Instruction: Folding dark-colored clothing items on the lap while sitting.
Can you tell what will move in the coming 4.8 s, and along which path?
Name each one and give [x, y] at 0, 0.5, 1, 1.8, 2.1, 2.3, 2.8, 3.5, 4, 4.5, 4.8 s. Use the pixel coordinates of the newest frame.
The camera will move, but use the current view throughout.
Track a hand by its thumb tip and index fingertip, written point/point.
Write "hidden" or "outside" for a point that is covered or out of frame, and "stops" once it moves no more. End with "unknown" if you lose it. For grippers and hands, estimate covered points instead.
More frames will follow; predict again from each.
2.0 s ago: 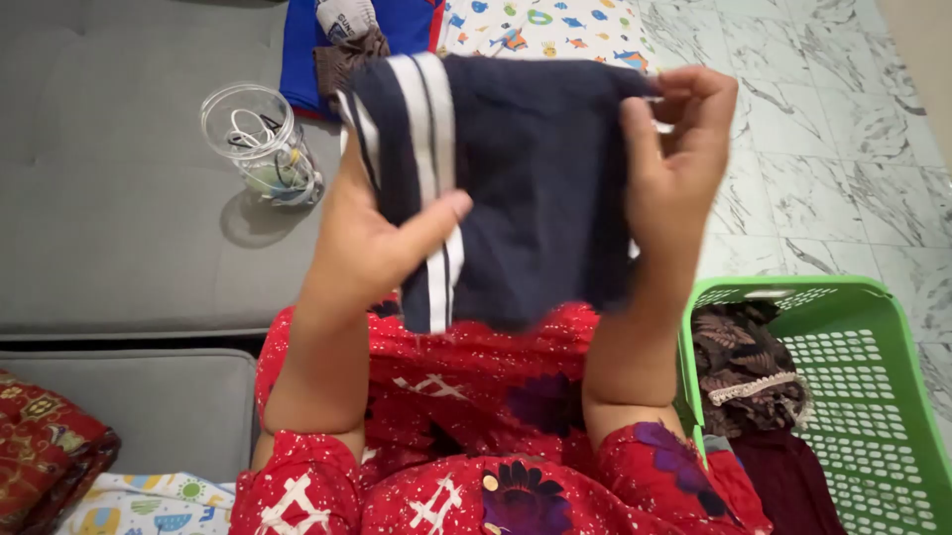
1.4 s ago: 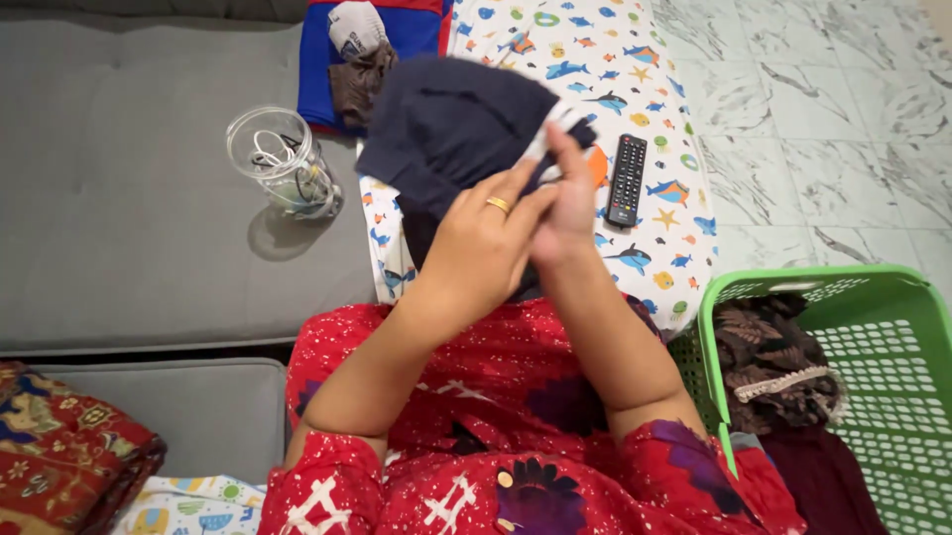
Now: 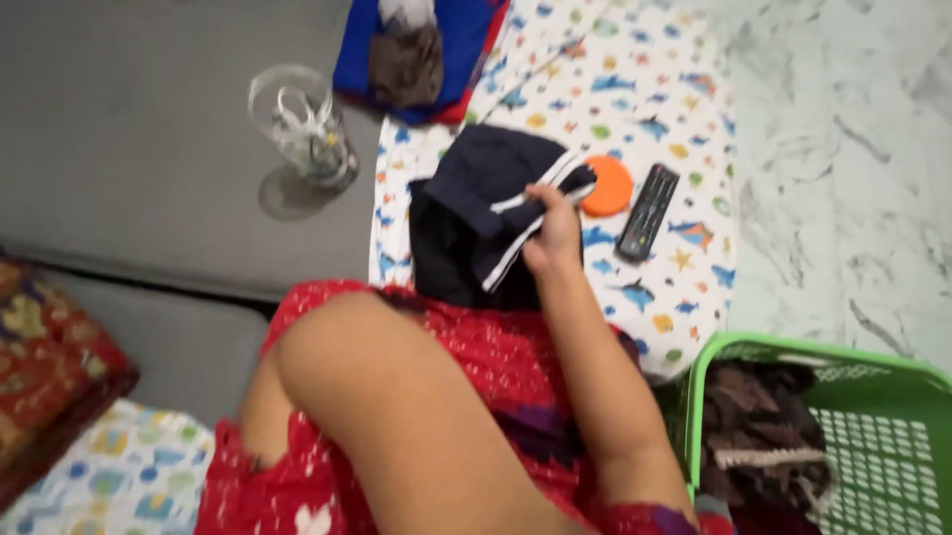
navy shorts with white stripes: [503, 193] [508, 193] [521, 191] [665, 169] [695, 205] [595, 205] [487, 231] [491, 207] [541, 173] [483, 225] [487, 229]
left hand: [500, 359]/[548, 286] [568, 400]/[662, 294] outside/[679, 426] [469, 238]/[420, 185] [475, 285]/[427, 224] [473, 276]/[429, 222] [443, 213]/[434, 198] [487, 241]/[485, 201] [488, 228]/[485, 180] [452, 249]/[435, 227] [457, 255]/[424, 227]
right hand: [536, 185]/[544, 187] [533, 187]/[538, 178] [547, 182]/[545, 180] [709, 195]/[709, 167] [675, 237]/[714, 218] [525, 268]/[523, 229] [478, 327]/[481, 246] [511, 218]/[536, 176] [612, 182]/[577, 158] [508, 230]/[516, 198] [513, 221]/[554, 199]

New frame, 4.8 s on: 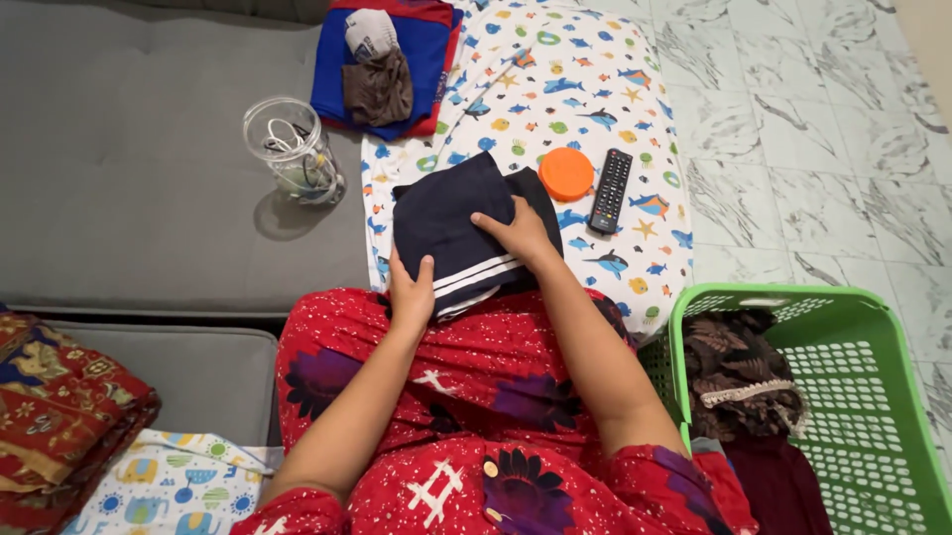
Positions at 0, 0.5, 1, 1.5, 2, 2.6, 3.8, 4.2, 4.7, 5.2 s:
navy shorts with white stripes: [454, 230] [445, 223] [437, 199] [438, 209] [344, 192] [328, 171] [387, 195] stops
black shorts: [535, 201] [535, 201] [535, 201] [535, 201] [535, 201] [492, 236] [531, 163] [537, 130] [535, 199] [487, 235]
left hand: [429, 259]/[393, 237] [432, 259]/[394, 242] [392, 249]/[420, 237] [420, 274]/[442, 258] [326, 264]/[360, 245] [311, 253]/[345, 228] [434, 203]/[408, 165] [499, 143]/[492, 105] [504, 215]/[523, 161] [496, 245]/[496, 185]
right hand: [477, 219]/[512, 194] [465, 238]/[462, 208] [486, 228]/[472, 210] [487, 242]/[470, 214] [547, 188]/[528, 184] [532, 226]/[554, 203] [559, 137]/[528, 127] [589, 107]/[623, 72] [548, 194]/[552, 106] [500, 252]/[518, 172]

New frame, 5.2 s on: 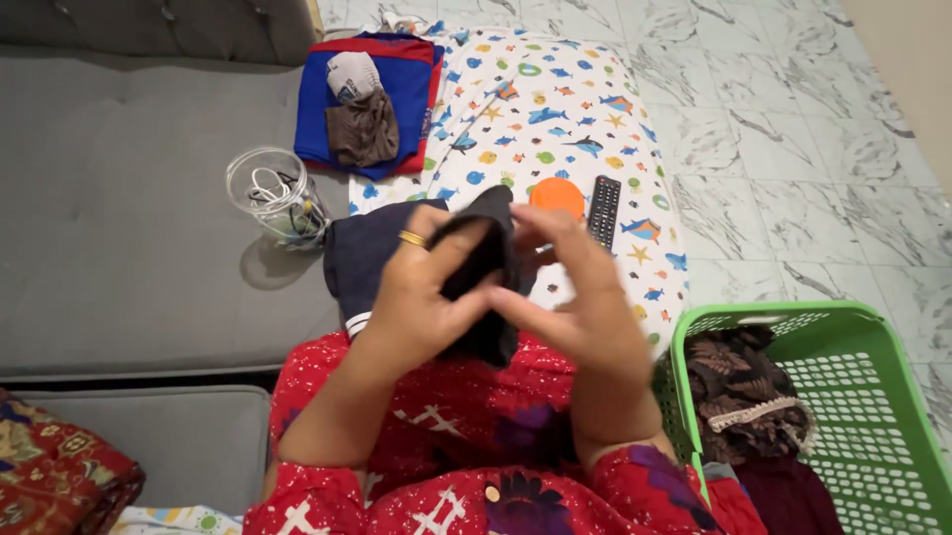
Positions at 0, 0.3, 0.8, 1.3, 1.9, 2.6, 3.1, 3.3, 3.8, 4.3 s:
black shorts: [483, 275] [486, 270] [523, 243] [566, 313] [532, 263] [538, 311] [501, 361] [503, 243] [468, 252] [469, 261]
left hand: [492, 281]/[489, 220] [424, 279]/[435, 209] [368, 231]/[354, 159] [397, 291]/[360, 288] [358, 276]/[312, 282] [394, 357]/[366, 270] [379, 261]/[385, 247] [385, 158]/[387, 189] [466, 215]/[458, 182] [438, 249]/[441, 208]
right hand: [497, 290]/[513, 207] [600, 226]/[585, 174] [707, 179]/[733, 149] [854, 311]/[860, 285] [717, 237]/[810, 207] [724, 302]/[715, 246] [745, 258]/[699, 254] [644, 124]/[628, 120] [457, 265]/[461, 186] [510, 229]/[486, 188]

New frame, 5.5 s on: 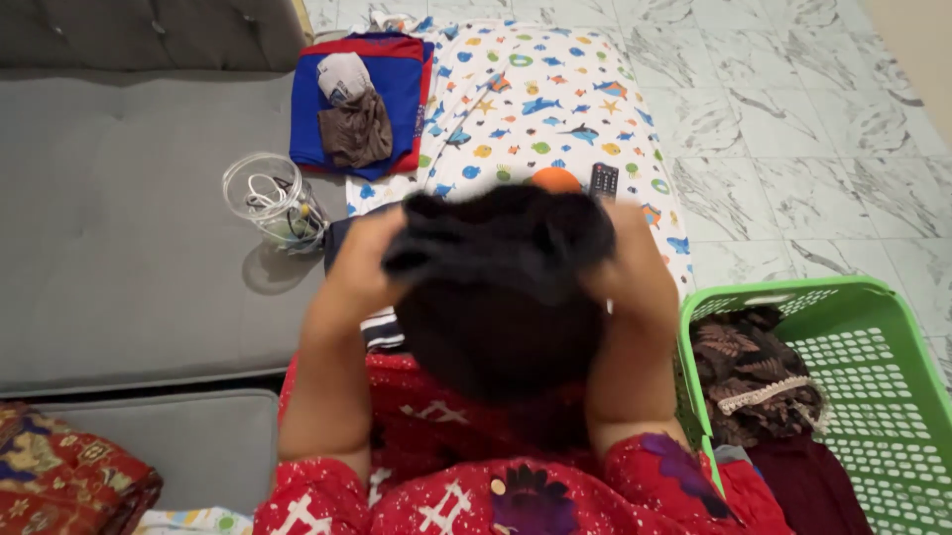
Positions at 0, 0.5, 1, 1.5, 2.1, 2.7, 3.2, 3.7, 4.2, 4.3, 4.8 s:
black shorts: [501, 290] [501, 199] [452, 280] [453, 269] [471, 269] [500, 286] [476, 382] [455, 379] [450, 352] [456, 351] [462, 358]
left hand: [439, 265]/[443, 228] [379, 264]/[392, 250] [337, 387]/[358, 375] [449, 394]/[437, 311] [443, 339]/[434, 291] [330, 309]/[293, 257] [324, 404]/[344, 381] [328, 478]/[337, 435] [348, 402]/[316, 377] [352, 406]/[326, 385] [344, 390]/[311, 374]
right hand: [561, 239]/[568, 242] [560, 236]/[544, 211] [473, 394]/[460, 376] [454, 380]/[444, 361] [545, 259]/[540, 234] [691, 252]/[713, 238] [612, 425]/[588, 402] [581, 373]/[576, 358] [575, 344]/[595, 329] [596, 321]/[609, 323] [603, 293]/[612, 293]

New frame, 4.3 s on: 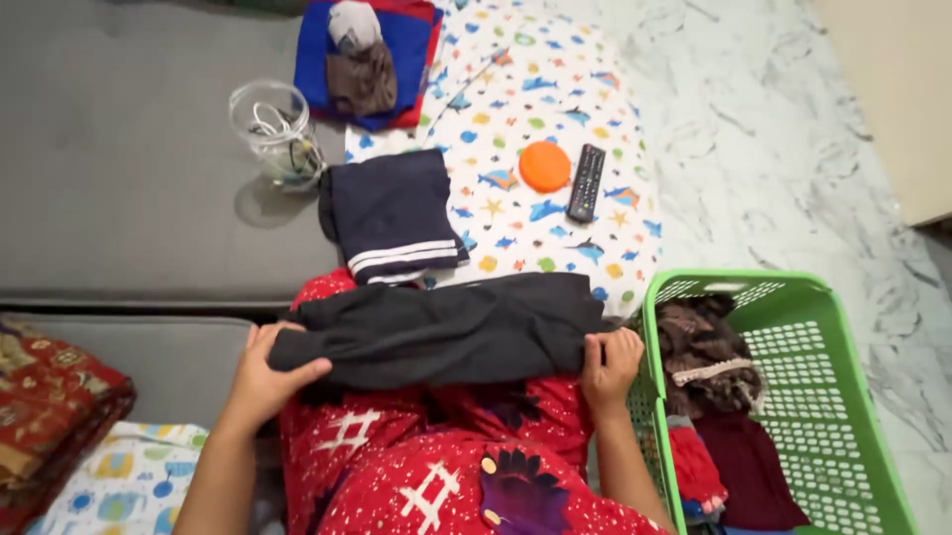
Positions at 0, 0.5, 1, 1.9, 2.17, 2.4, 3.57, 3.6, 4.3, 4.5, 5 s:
black shorts: [443, 334] [444, 342] [457, 346] [511, 335] [533, 317] [534, 282] [410, 242] [403, 249] [372, 298] [372, 287] [358, 253]
left hand: [326, 366]/[303, 339] [321, 348]/[290, 325] [332, 348]/[320, 329] [451, 421]/[474, 344] [476, 401]/[506, 348] [484, 321]/[507, 291] [337, 315]/[366, 293] [346, 300]/[367, 277] [307, 330]/[299, 319] [327, 317]/[330, 302] [320, 295]/[312, 249]
right hand: [584, 335]/[596, 339] [593, 310]/[601, 311] [400, 394]/[411, 346] [578, 320]/[526, 289] [614, 271]/[568, 241] [620, 205]/[579, 181] [459, 249]/[441, 232] [457, 228]/[437, 216] [411, 292]/[408, 280] [405, 293]/[412, 263] [410, 282]/[426, 236]

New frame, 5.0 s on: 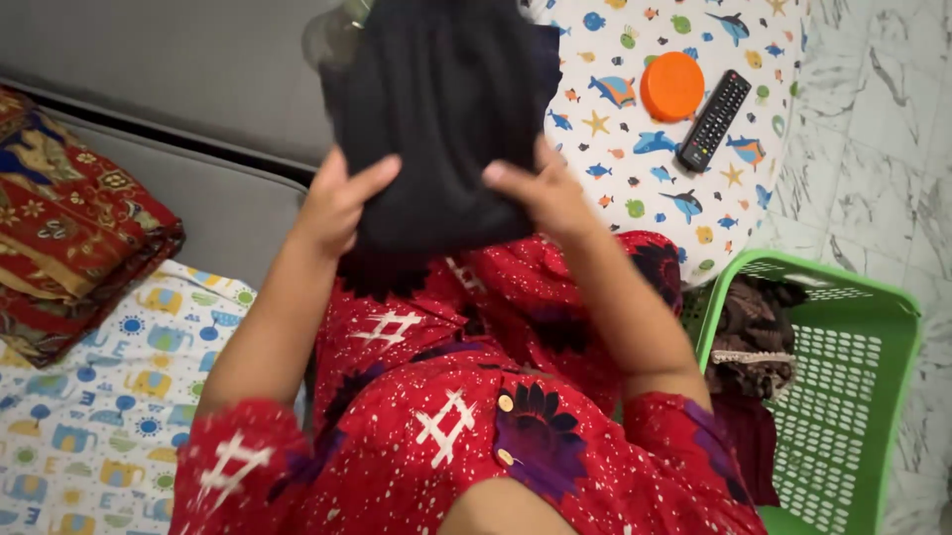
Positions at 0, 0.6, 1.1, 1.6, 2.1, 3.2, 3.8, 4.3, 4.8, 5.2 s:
navy shorts with white stripes: [544, 62] hidden hidden hidden hidden hidden [596, 39] hidden hidden hidden
black shorts: [439, 126] [487, 97] [481, 112] [529, 77] [533, 93] [604, 46] [686, 20] [579, 34] [556, 106] [567, 125]
white fish-print sheet: [617, 82] [617, 82] [617, 82] [617, 82] [617, 82] [554, 171] [560, 103] [709, 20] stops
left hand: [393, 165]/[388, 110] [437, 105]/[406, 62] [443, 100]/[436, 101] [506, 70]/[503, 78] [516, 75]/[510, 60] [429, 61]/[411, 44] [334, 127]/[323, 120] [486, 43]/[498, 62] [536, 91]/[528, 59] [539, 103]/[517, 90]
right hand: [490, 172]/[513, 124] [521, 123]/[535, 84] [512, 133]/[523, 98] [574, 68]/[541, 80] [571, 85]/[548, 94] [656, 48]/[614, 15] [722, 15]/outside [626, 33]/[580, 27] [582, 104]/[575, 106] [595, 99]/[589, 104]

